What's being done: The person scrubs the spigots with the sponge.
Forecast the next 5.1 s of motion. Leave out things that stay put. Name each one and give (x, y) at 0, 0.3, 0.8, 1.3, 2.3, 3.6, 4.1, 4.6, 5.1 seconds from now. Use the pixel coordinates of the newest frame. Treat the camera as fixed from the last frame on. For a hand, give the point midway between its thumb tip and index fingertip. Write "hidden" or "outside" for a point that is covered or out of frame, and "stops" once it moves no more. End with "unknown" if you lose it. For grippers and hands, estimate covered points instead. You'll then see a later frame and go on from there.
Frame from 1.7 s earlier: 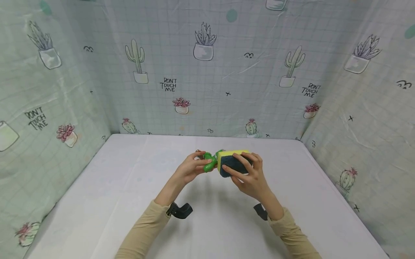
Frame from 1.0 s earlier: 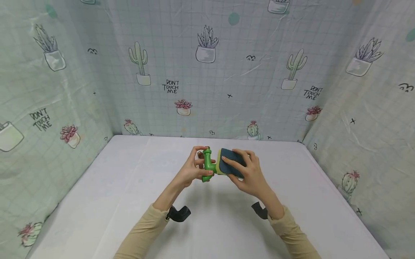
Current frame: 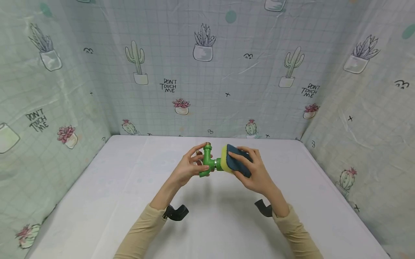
yellow and dark green sponge: (236, 160) (236, 159) (236, 160) (233, 162) (248, 162) (249, 167) stops
green spigot: (209, 163) (212, 162) (215, 171) (213, 170) (186, 165) (169, 174) stops
left hand: (206, 155) (208, 157) (216, 171) (215, 169) (179, 163) (158, 169) (159, 162) (196, 156) (204, 162)
right hand: (230, 164) (232, 162) (230, 162) (228, 164) (244, 162) (244, 167) stops

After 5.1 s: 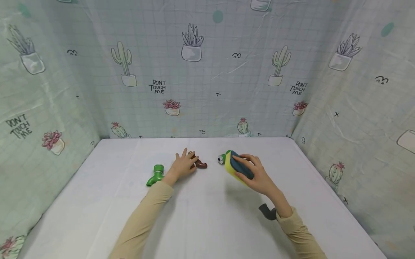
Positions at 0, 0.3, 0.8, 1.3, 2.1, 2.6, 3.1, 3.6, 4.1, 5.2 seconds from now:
yellow and dark green sponge: (239, 167) (239, 167) (239, 167) (232, 169) (225, 170) (223, 166) (223, 168) (215, 168) (223, 172) (223, 169)
brown spigot: (198, 163) (198, 163) (198, 160) (203, 160) (209, 179) (210, 180) (201, 176) (206, 190) (202, 179) (202, 178)
left hand: (196, 163) (195, 164) (194, 162) (199, 161) (207, 178) (209, 182) (202, 178) (206, 182) (202, 182) (202, 181)
right hand: (233, 167) (233, 167) (234, 168) (227, 171) (217, 174) (217, 168) (217, 171) (208, 173) (217, 178) (217, 175)

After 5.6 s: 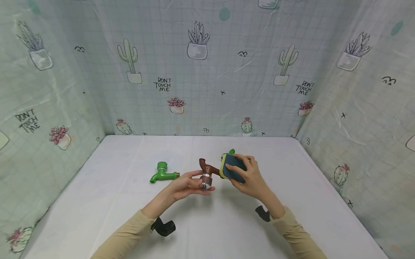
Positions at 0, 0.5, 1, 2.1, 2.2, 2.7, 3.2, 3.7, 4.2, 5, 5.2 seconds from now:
yellow and dark green sponge: (233, 168) (224, 172) (229, 169) (236, 166) (236, 166) (225, 164) (226, 169) (230, 175) (219, 169) (233, 169) (232, 169)
left hand: (205, 177) (204, 175) (203, 176) (205, 174) (205, 175) (212, 181) (208, 179) (203, 179) (207, 178) (198, 172) (197, 171)
right hand: (225, 173) (216, 179) (222, 176) (229, 172) (228, 172) (219, 170) (218, 176) (223, 182) (211, 176) (225, 178) (222, 178)

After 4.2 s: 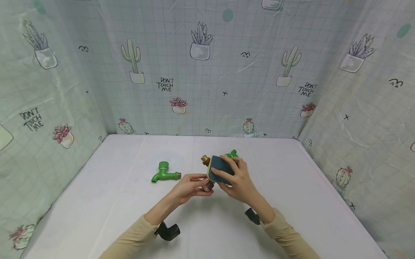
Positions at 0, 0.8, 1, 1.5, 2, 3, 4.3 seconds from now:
yellow and dark green sponge: (221, 170) (234, 170) (233, 170) (224, 175) (239, 171) (225, 175) (230, 171)
left hand: (209, 179) (200, 173) (199, 171) (202, 173) (199, 174) (210, 182) (206, 179)
right hand: (213, 177) (227, 179) (224, 179) (217, 185) (232, 180) (219, 185) (223, 179)

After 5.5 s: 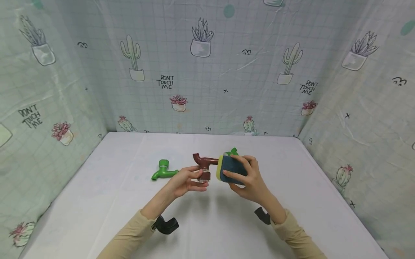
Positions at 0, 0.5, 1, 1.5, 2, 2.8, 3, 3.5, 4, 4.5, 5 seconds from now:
yellow and dark green sponge: (231, 170) (236, 161) (233, 164) (229, 173) (234, 170) (237, 173) (234, 173) (234, 174) (229, 176) (231, 175) (230, 169)
brown spigot: (205, 165) (206, 169) (206, 165) (208, 170) (210, 171) (210, 168) (207, 168) (208, 169) (210, 180) (210, 173) (210, 178)
left hand: (202, 170) (203, 174) (206, 174) (209, 176) (210, 174) (211, 174) (208, 174) (208, 174) (211, 179) (210, 173) (212, 179)
right hand: (225, 178) (230, 166) (228, 170) (225, 180) (227, 181) (226, 184) (226, 184) (227, 182) (221, 185) (222, 184) (222, 176)

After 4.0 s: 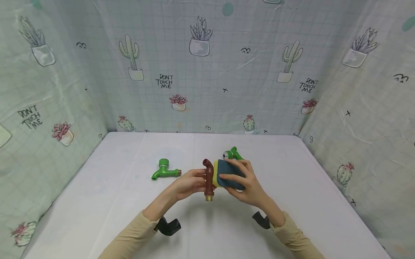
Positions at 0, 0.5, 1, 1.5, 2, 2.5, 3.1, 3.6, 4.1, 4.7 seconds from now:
yellow and dark green sponge: (228, 175) (230, 174) (229, 168) (226, 170) (229, 174) (230, 174) (237, 164) (235, 165) (233, 163) (230, 168)
brown spigot: (209, 179) (209, 172) (209, 178) (207, 176) (208, 172) (207, 169) (207, 174) (211, 175) (216, 184) (218, 186)
left hand: (210, 178) (209, 172) (211, 178) (209, 175) (207, 170) (206, 169) (204, 173) (212, 177) (216, 184) (219, 182)
right hand: (220, 184) (221, 184) (221, 175) (219, 180) (220, 187) (222, 185) (229, 172) (229, 173) (226, 170) (223, 178)

